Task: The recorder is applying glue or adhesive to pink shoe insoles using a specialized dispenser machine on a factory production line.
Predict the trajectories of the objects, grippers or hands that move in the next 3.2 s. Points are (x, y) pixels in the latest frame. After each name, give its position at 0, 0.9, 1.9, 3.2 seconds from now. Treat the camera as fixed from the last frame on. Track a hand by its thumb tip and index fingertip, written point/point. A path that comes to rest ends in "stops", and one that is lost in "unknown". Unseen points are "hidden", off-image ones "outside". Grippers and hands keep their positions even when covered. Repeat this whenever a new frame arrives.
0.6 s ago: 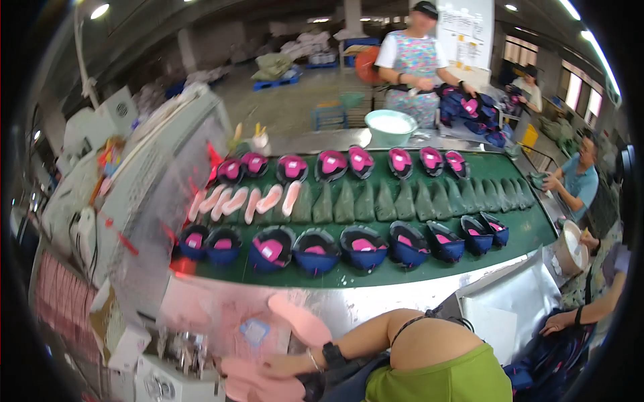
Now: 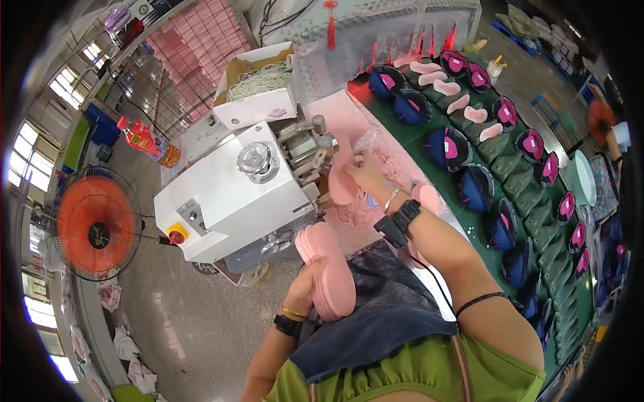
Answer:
stack of pink insoles: (326, 271) (317, 271) (340, 256) (328, 279)
pink insole: (342, 169) (383, 120) (501, 145) (501, 145)
left hand: (322, 263)/(328, 259) (311, 262)/(321, 260) (338, 251)/(354, 261) (320, 273)/(329, 270)
right hand: (347, 165)/(354, 155) (368, 135)/(371, 139) (360, 223)/(365, 225) (378, 169)/(385, 151)

